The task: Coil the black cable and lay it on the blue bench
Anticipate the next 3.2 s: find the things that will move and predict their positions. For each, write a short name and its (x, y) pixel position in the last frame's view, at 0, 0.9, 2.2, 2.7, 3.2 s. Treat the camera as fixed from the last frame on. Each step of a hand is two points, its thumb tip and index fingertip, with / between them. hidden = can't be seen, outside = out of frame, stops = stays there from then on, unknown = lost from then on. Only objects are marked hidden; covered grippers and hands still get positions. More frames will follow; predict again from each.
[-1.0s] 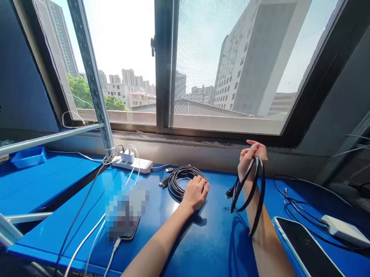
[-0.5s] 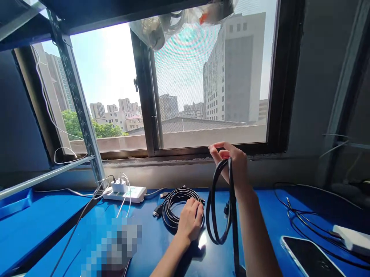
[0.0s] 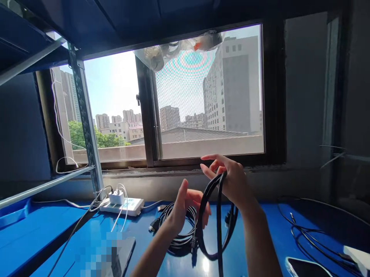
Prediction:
short black cable with plugs: (216, 214) (175, 173) (179, 171) (190, 186) (186, 178)
left hand: (189, 177)/(207, 217) (169, 152)/(180, 164) (152, 157)/(166, 158) (154, 158)/(159, 164) (143, 155)/(155, 151)
right hand: (200, 165)/(198, 161) (187, 168)/(191, 176) unknown

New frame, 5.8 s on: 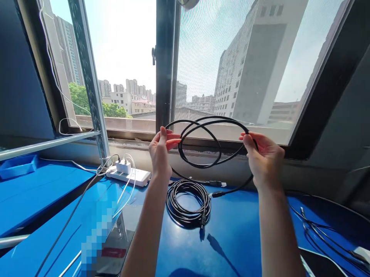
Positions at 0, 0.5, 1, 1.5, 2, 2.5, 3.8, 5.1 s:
short black cable with plugs: (208, 142) (223, 151) (209, 147) (219, 154) (227, 168) (219, 155) (227, 167) (224, 157)
left hand: (162, 126)/(171, 132) (195, 131)/(197, 141) (143, 121)/(147, 128) (178, 123)/(179, 133) (199, 130)/(193, 146) (188, 121)/(184, 140) (196, 123)/(196, 136) (218, 129)/(224, 133)
right hand: (243, 133)/(242, 137) (253, 131)/(241, 127) (286, 143)/(280, 147) (282, 130)/(275, 133) (225, 159)/(226, 141) (240, 135)/(233, 136) (234, 140)/(232, 134) (227, 147)/(225, 161)

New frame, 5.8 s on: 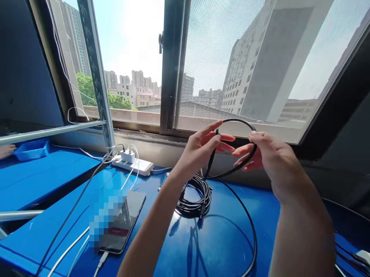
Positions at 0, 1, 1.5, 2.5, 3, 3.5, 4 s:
short black cable with plugs: (230, 152) (223, 156) (220, 154) (228, 147) (221, 151) (211, 155) (212, 146)
left hand: (221, 132)/(227, 119) (186, 118)/(194, 112) (197, 122)/(206, 115) (158, 118)/(159, 115) (156, 115)/(159, 110) (179, 116)/(182, 114) (170, 110)/(174, 109)
right hand: (243, 130)/(242, 140) (246, 138)/(253, 121) (212, 168)/(209, 167) unknown

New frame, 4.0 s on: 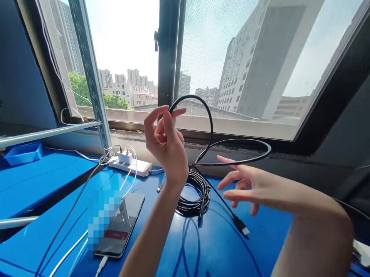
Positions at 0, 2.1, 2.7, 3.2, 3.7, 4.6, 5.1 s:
short black cable with plugs: (211, 146) (218, 162) (228, 169) (225, 178) (218, 176) (225, 169) (215, 173)
left hand: (168, 111)/(172, 110) (173, 111)/(171, 106) (186, 113)/(183, 111) (192, 114)/(189, 119) (185, 115)/(179, 116) (188, 105)/(182, 108) (181, 106)/(178, 114)
right hand: (219, 201)/(203, 173) (265, 149)/(267, 141) (194, 180)/(201, 181) (198, 182)/(198, 177) (190, 177)/(191, 172) (241, 169)/(236, 168) (236, 192)/(239, 188)

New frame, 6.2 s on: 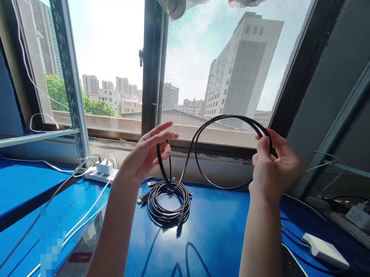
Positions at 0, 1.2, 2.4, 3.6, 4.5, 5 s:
short black cable with plugs: (208, 150) (176, 153) (183, 177) (200, 145) (199, 151) (203, 149)
left hand: (169, 130)/(173, 125) (156, 123)/(154, 119) (190, 133)/(190, 127) (174, 138)/(172, 150) (179, 142)/(176, 160) (193, 156)/(192, 179)
right hand: (258, 135)/(257, 130) (223, 148)/(213, 148) (181, 171)/(181, 143) (214, 146)/(217, 130) (211, 137)/(211, 128) (211, 136)/(205, 133)

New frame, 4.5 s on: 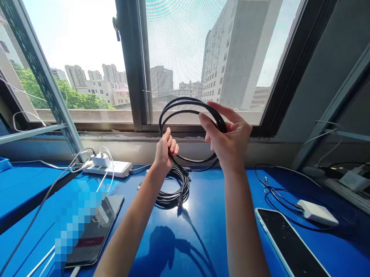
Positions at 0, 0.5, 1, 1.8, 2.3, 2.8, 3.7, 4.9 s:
short black cable with plugs: (190, 132) (194, 130) (180, 115) (176, 141) (184, 151) (175, 153) (170, 171) (171, 184)
left hand: (169, 126)/(166, 145) (186, 140)/(186, 163) (190, 136)/(193, 140) (175, 132)/(163, 141) (168, 130)/(169, 144) (160, 128)/(162, 130) (169, 146)/(158, 158) (148, 165)/(153, 173)
right hand: (199, 114)/(201, 104) (200, 113)/(195, 112) (191, 114)/(182, 110) (182, 126)/(184, 115) (189, 129)/(186, 127) (177, 135)/(174, 132) (170, 146)/(168, 147) (182, 160)/(179, 166)

